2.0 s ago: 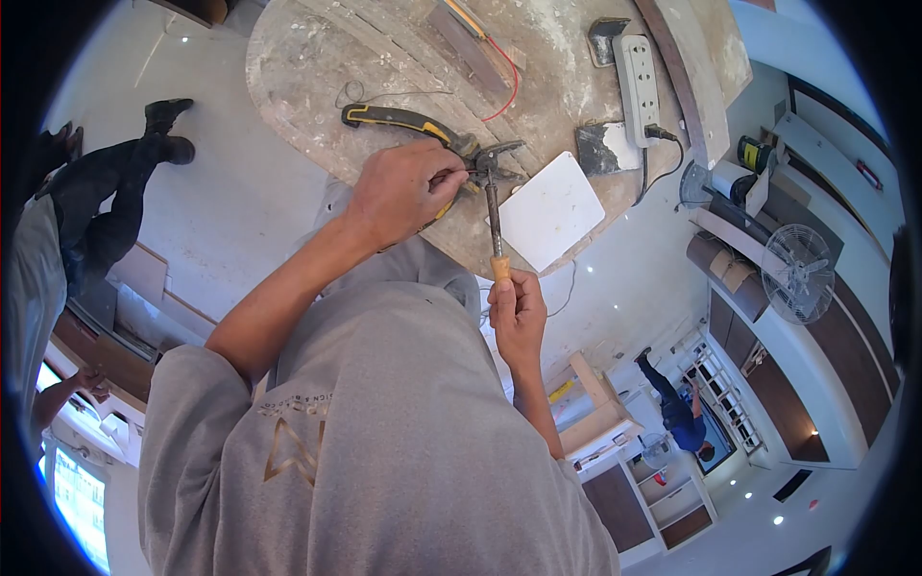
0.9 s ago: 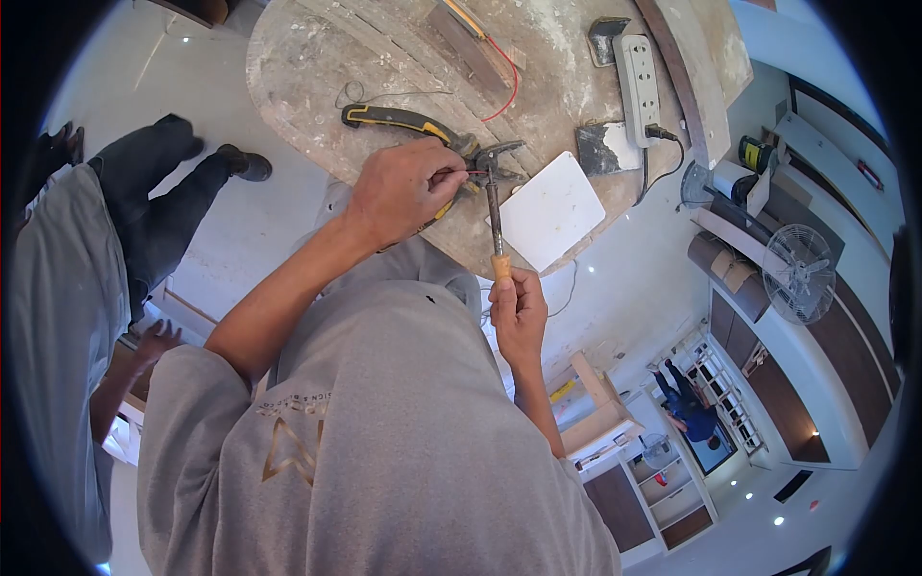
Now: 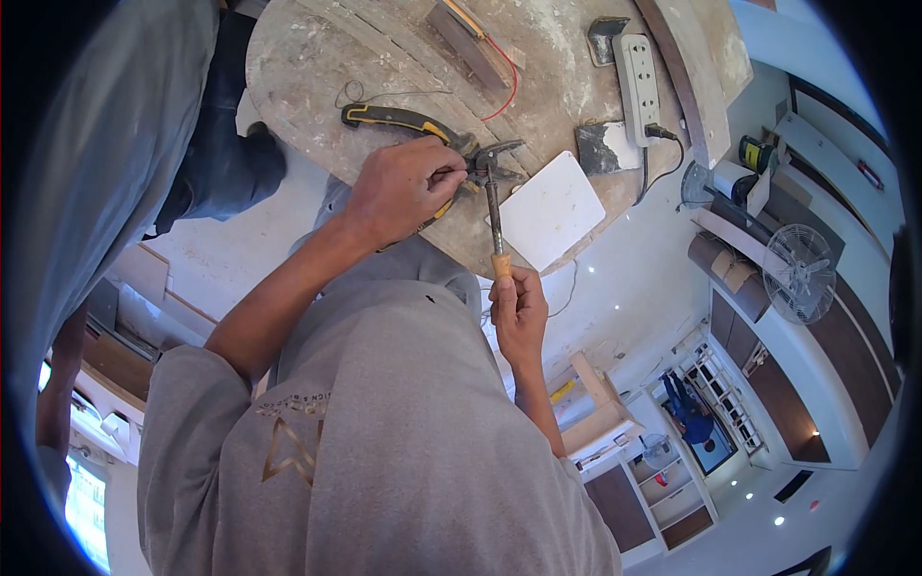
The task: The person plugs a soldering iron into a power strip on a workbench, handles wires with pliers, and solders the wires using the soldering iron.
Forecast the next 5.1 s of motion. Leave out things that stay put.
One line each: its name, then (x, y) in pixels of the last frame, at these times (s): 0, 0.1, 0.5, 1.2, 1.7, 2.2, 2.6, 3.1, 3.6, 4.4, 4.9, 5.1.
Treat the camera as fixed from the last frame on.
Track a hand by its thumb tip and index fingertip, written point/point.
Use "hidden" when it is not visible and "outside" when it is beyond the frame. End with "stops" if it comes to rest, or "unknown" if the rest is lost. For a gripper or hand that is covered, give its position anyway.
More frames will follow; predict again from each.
soldering iron with wooden handle: (500, 244) (500, 244) (526, 235) (671, 241) (581, 164) (666, 157) (767, 181) (597, 57) (555, 53) (564, 51) stops
short black wire: (445, 173) (445, 173) (432, 169) (441, 77) (458, 7) (466, 124) (471, 117) (379, 45) (437, 41) (405, 59) (422, 78) (436, 82)
left hand: (458, 177)/(455, 171) (458, 177)/(455, 170) (446, 177)/(443, 167) (433, 82)/(430, 79) outside (467, 103)/(467, 112) (466, 103)/(467, 107) (401, 52)/(398, 42) (452, 15)/(437, 37) (420, 57)/(409, 55) (430, 79)/(419, 71) (443, 82)/(436, 80)

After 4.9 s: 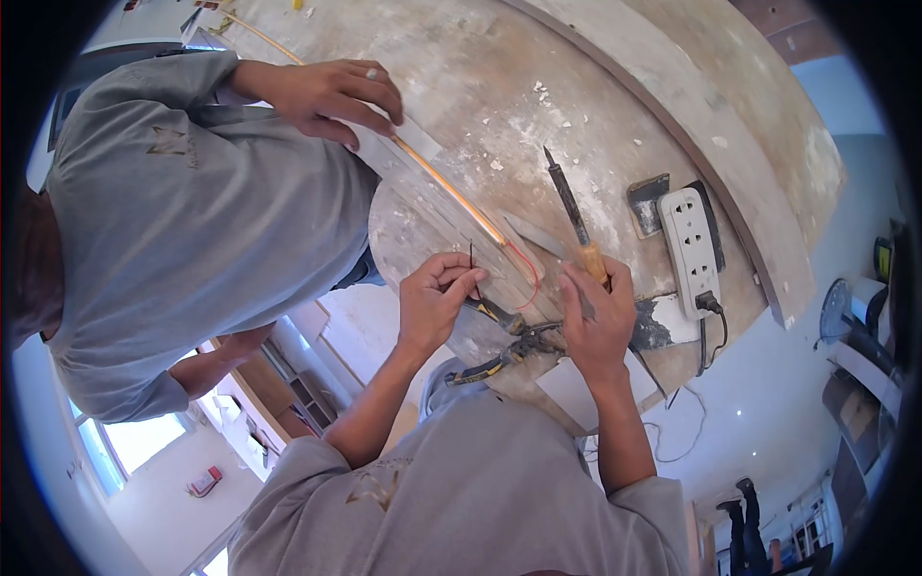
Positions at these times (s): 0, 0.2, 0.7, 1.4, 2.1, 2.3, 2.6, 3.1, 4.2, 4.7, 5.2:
short black wire: (473, 271) (481, 275) (470, 268) (469, 265) (494, 274) (488, 286) (493, 289) (500, 289) (459, 260) (460, 248) (459, 220)
left hand: (477, 273)/(473, 264) (483, 277)/(484, 272) (473, 272)/(475, 266) (473, 267)/(475, 264) (495, 282)/(499, 282) (490, 275)/(501, 278) (495, 296)/(491, 273) (502, 296)/(502, 284) (464, 268)/(464, 260) (466, 250)/(464, 243) (449, 235)/(449, 223)

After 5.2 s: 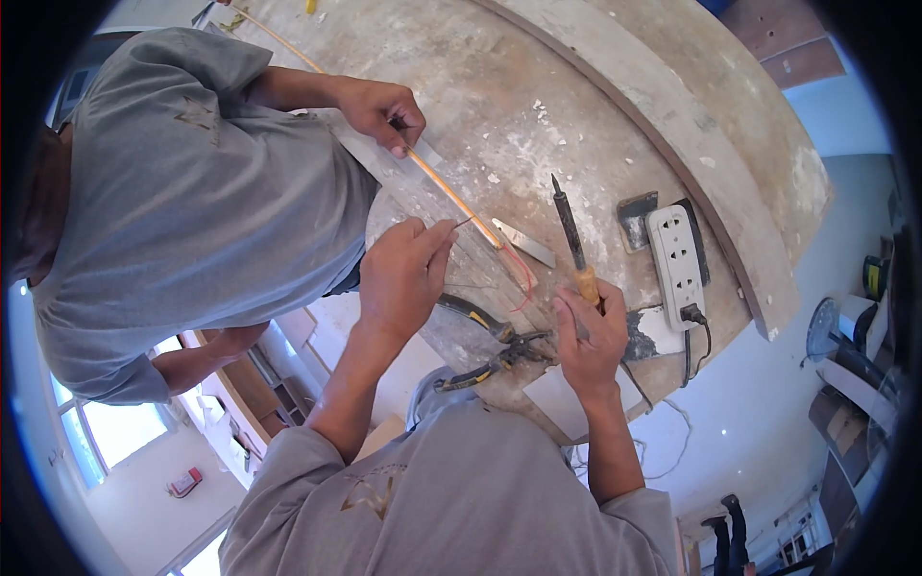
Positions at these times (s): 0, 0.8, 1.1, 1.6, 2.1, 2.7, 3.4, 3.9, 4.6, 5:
soldering iron with wooden handle: (581, 262) (586, 265) (582, 267) (580, 269) (585, 292) (630, 357) (629, 380) (615, 325) (618, 316) (609, 310)
short black wire: (457, 226) (485, 254) (477, 245) (494, 255) (456, 314) (548, 388) (501, 396) (479, 312) (503, 319) (468, 313)
left hand: (447, 240)/(447, 229) (477, 266)/(477, 260) (468, 260)/(467, 255) (484, 267)/(485, 261) (454, 317)/(458, 313) (542, 394)/(546, 392) (499, 403)/(506, 397) (484, 319)/(491, 318) (512, 330)/(510, 315) (472, 325)/(473, 309)
right hand: (560, 305)/(563, 289) (563, 305)/(568, 291) (561, 308)/(565, 294) (560, 308)/(565, 294) (563, 333)/(568, 321) (588, 397)/(595, 383) (601, 418)/(594, 408) (592, 371)/(583, 352) (605, 359)/(626, 336) (603, 351)/(621, 327)

